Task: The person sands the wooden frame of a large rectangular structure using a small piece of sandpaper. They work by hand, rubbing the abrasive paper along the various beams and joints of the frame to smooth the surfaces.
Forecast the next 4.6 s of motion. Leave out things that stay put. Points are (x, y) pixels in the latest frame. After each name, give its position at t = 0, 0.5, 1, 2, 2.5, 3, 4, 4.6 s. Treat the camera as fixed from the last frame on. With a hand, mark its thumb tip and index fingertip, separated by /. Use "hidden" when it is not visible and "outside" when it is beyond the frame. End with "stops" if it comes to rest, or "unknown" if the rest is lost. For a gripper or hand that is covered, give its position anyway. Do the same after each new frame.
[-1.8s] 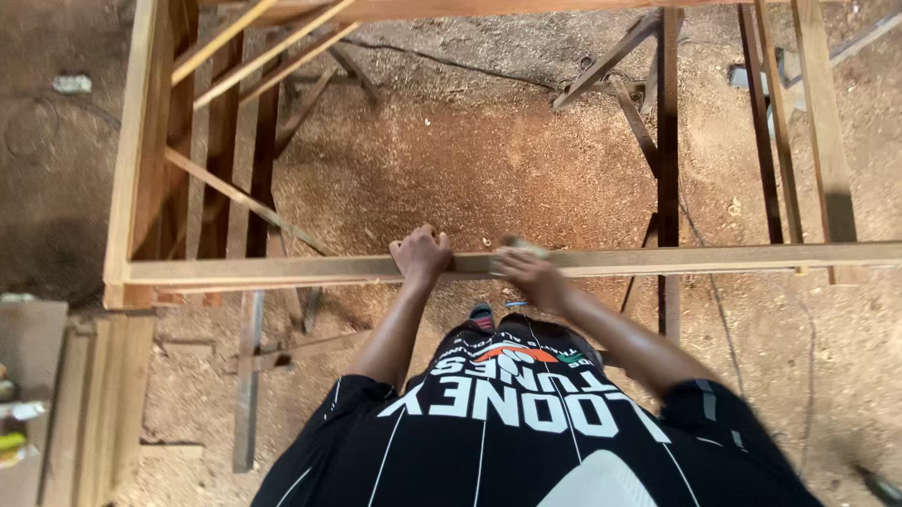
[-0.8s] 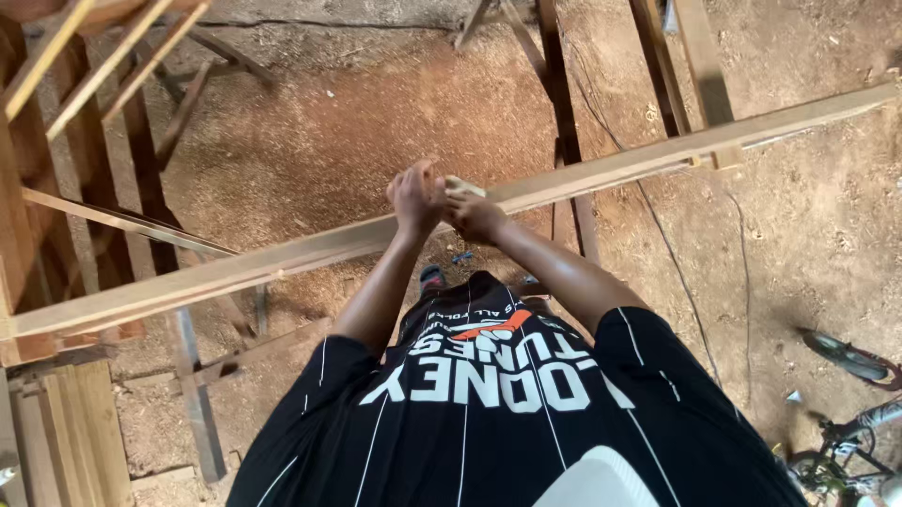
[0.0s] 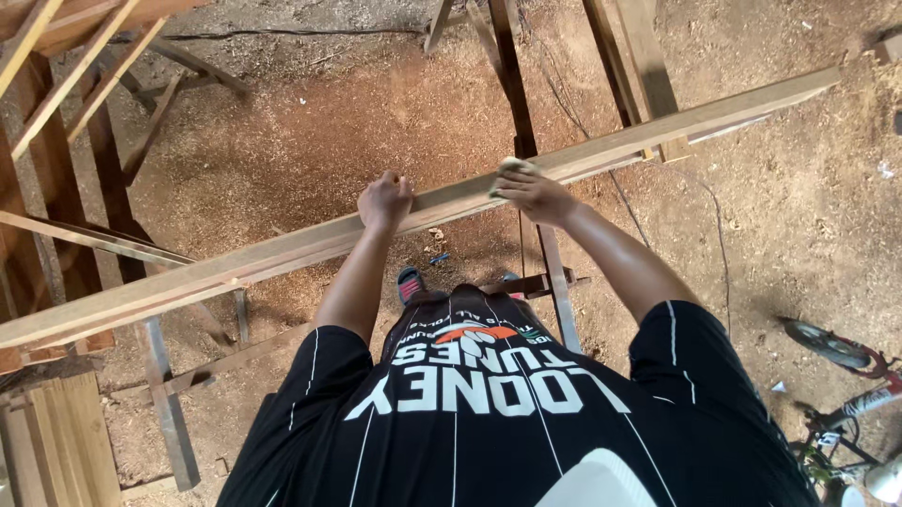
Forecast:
small piece of sandpaper: (512, 173) (531, 154) (558, 147) (538, 159) (569, 149) (583, 144) (620, 140) (651, 128)
left hand: (402, 177)/(397, 183) (400, 182)/(395, 188) (458, 162)/(448, 172) (459, 170)/(447, 171) (460, 169)/(447, 175) (458, 170)/(448, 180) (507, 162)/(503, 156) (531, 147)/(524, 150)
right hand: (504, 194)/(492, 192) (512, 174)/(513, 173) (552, 158)/(539, 159) (538, 170)/(535, 171) (568, 155)/(566, 152) (575, 154)/(584, 143) (612, 152)/(605, 147) (655, 136)/(642, 137)

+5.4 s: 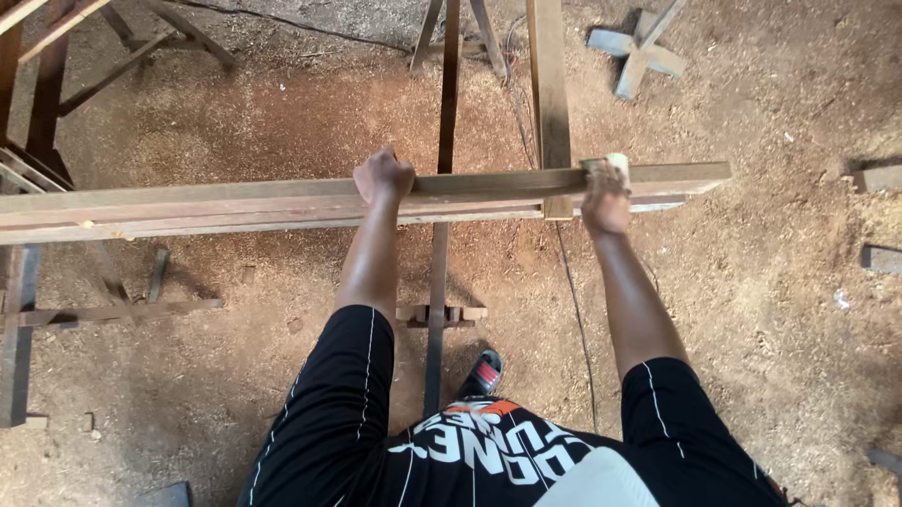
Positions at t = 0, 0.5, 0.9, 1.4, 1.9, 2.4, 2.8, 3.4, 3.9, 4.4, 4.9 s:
small piece of sandpaper: (609, 169) (628, 171) (612, 167) (526, 168) (517, 171) (558, 171) (597, 165) (570, 161) (579, 171) (592, 169) (595, 166)
left hand: (394, 171)/(394, 170) (394, 171)/(395, 172) (394, 169)/(392, 170) (400, 159)/(396, 166) (394, 162)/(392, 169) (395, 166)/(390, 170) (392, 167)/(391, 170) (394, 156)/(392, 166) (452, 148)/(449, 149) (550, 152)/(543, 155) (555, 156)/(550, 163)
right hand: (591, 174)/(590, 165) (608, 179)/(604, 170) (598, 185)/(586, 177) (521, 184)/(508, 179) (520, 188)/(505, 184) (548, 185)/(535, 181) (585, 180)/(575, 179) (554, 179)/(544, 173) (581, 191)/(567, 180) (597, 190)/(578, 185) (606, 186)/(590, 176)

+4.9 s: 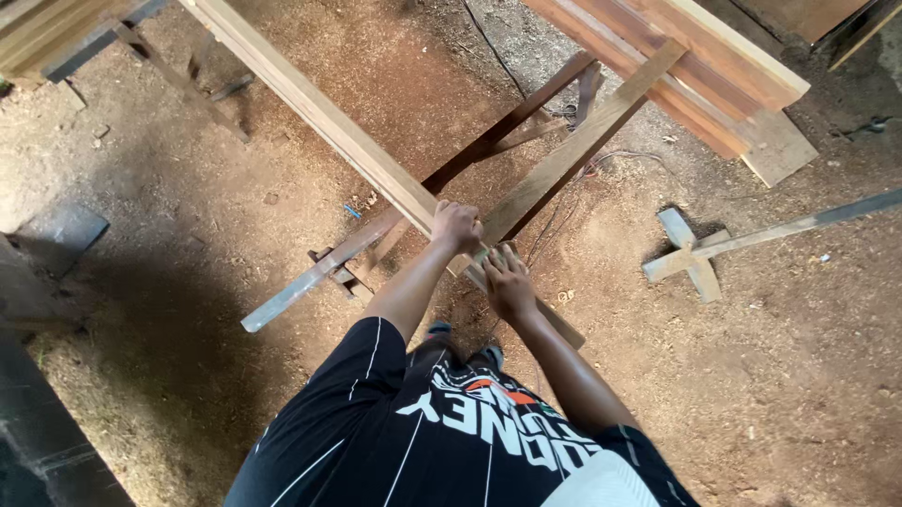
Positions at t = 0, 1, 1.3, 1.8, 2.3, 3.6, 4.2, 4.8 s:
small piece of sandpaper: (495, 258) (520, 282) (514, 274) (509, 274) (522, 292) (537, 308) (689, 302) (745, 257)
left hand: (475, 225)/(471, 228) (477, 228)/(473, 230) (476, 225)/(471, 212) (500, 266)/(458, 230) (513, 300)/(488, 268) (542, 304)/(509, 285) (689, 293)/(665, 271) (734, 244)/(733, 238)
right hand: (488, 277)/(487, 262) (503, 297)/(502, 282) (499, 298)/(499, 281) (509, 299)/(504, 286) (526, 314)/(523, 307) (549, 328)/(538, 316) (695, 292)/(691, 300) (754, 245)/(739, 243)

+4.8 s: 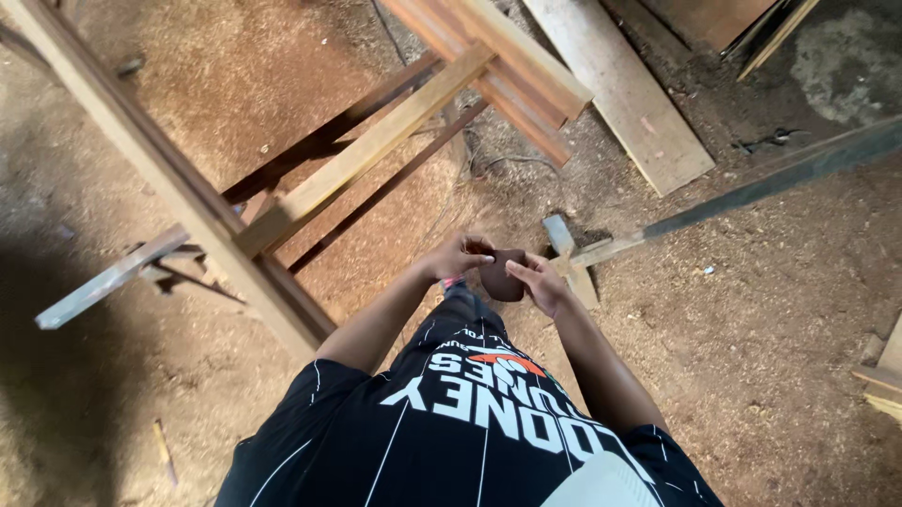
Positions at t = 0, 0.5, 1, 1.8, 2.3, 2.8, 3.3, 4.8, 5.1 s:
small piece of sandpaper: (503, 275) (519, 144) (565, 86) (547, 72) (543, 69) (555, 78) (575, 94) (552, 80) (559, 82)
left hand: (490, 261)/(493, 255) (496, 145)/(498, 134) (489, 115)/(496, 93) (529, 64)/(508, 48) (498, 71)/(475, 59) (526, 71)/(514, 58) (526, 64)/(513, 59) (532, 54)/(517, 58) (529, 56)/(514, 57)
right hand: (509, 263)/(503, 260) (521, 144)/(513, 141) (563, 108)/(562, 90) (551, 90)/(539, 73) (542, 89)/(534, 78) (552, 97)/(546, 77) (570, 108)/(564, 89) (550, 99)/(542, 80) (558, 109)/(549, 83)

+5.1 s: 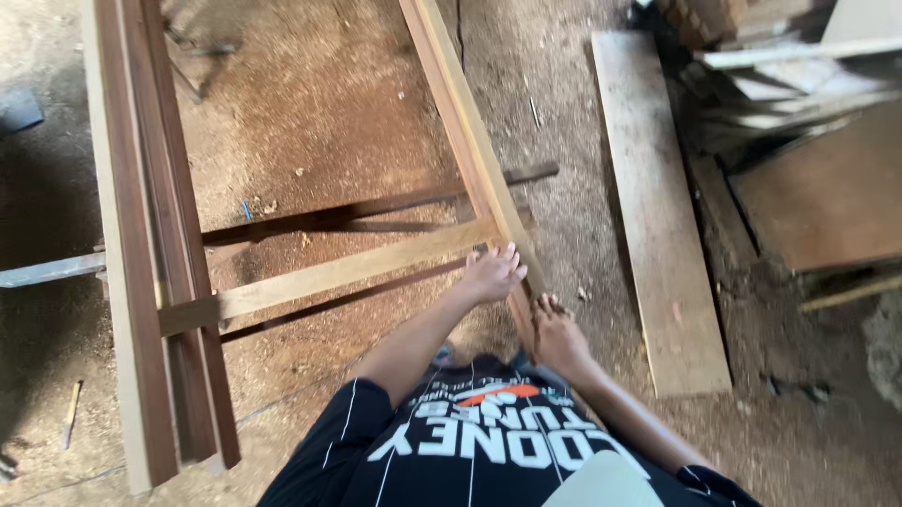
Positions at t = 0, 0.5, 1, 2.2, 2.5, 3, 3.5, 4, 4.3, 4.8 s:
small piece of sandpaper: (547, 306) (539, 288) (536, 269) (532, 228) (521, 198) (520, 225) (518, 205) (504, 188) (505, 205) (508, 214)
left hand: (524, 271)/(516, 255) (517, 261)/(509, 238) (537, 310)/(510, 290) (553, 302)/(508, 289) (551, 305)/(509, 292) (554, 311)/(511, 292) (557, 308)/(512, 295) (533, 248)/(491, 262) (538, 242)/(494, 259) (539, 241)/(502, 255)
right hand: (532, 334)/(537, 300) (543, 307)/(530, 282) (540, 296)/(526, 267) (528, 241)/(520, 246) (519, 217)/(533, 228) (528, 236)/(510, 233) (523, 232)/(516, 239) (511, 210)/(499, 214) (521, 205)/(505, 223) (512, 218)/(509, 221)

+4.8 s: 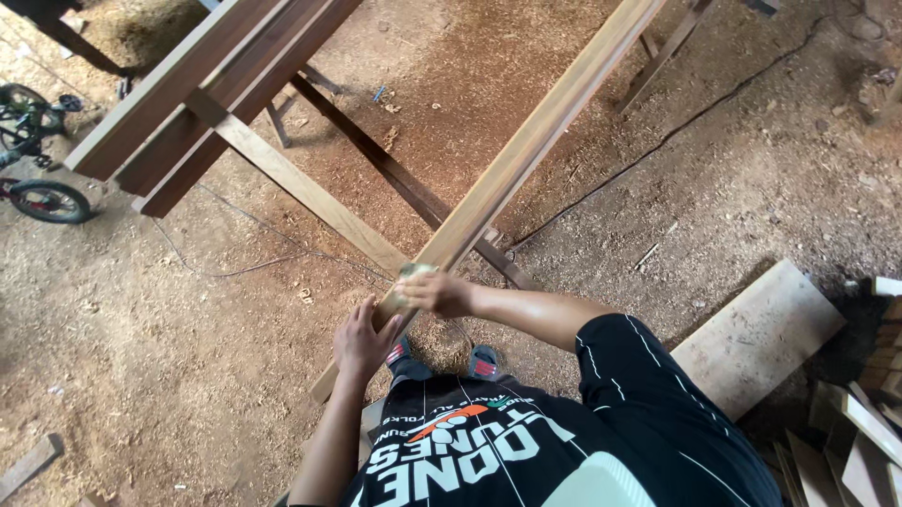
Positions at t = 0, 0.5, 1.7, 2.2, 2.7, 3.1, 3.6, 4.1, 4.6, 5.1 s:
small piece of sandpaper: (416, 277) (439, 247) (451, 225) (440, 240) (471, 214) (493, 179) (486, 186) (476, 200) (492, 179) (515, 148)
left hand: (400, 320)/(370, 295) (400, 319)/(373, 299) (393, 323)/(375, 306) (402, 319)/(378, 293) (434, 232)/(417, 233) (445, 230)/(418, 234) (451, 229)/(426, 242) (449, 230)/(427, 248) (449, 228)/(426, 234) (466, 183)/(455, 191)
right hand: (413, 283)/(410, 282) (425, 249)/(435, 270) (442, 221)/(438, 237) (433, 246)/(430, 251) (472, 196)/(473, 213) (486, 184)/(491, 201) (482, 188)/(481, 203) (482, 199)/(475, 213) (497, 177)/(489, 191) (515, 154)/(511, 163)

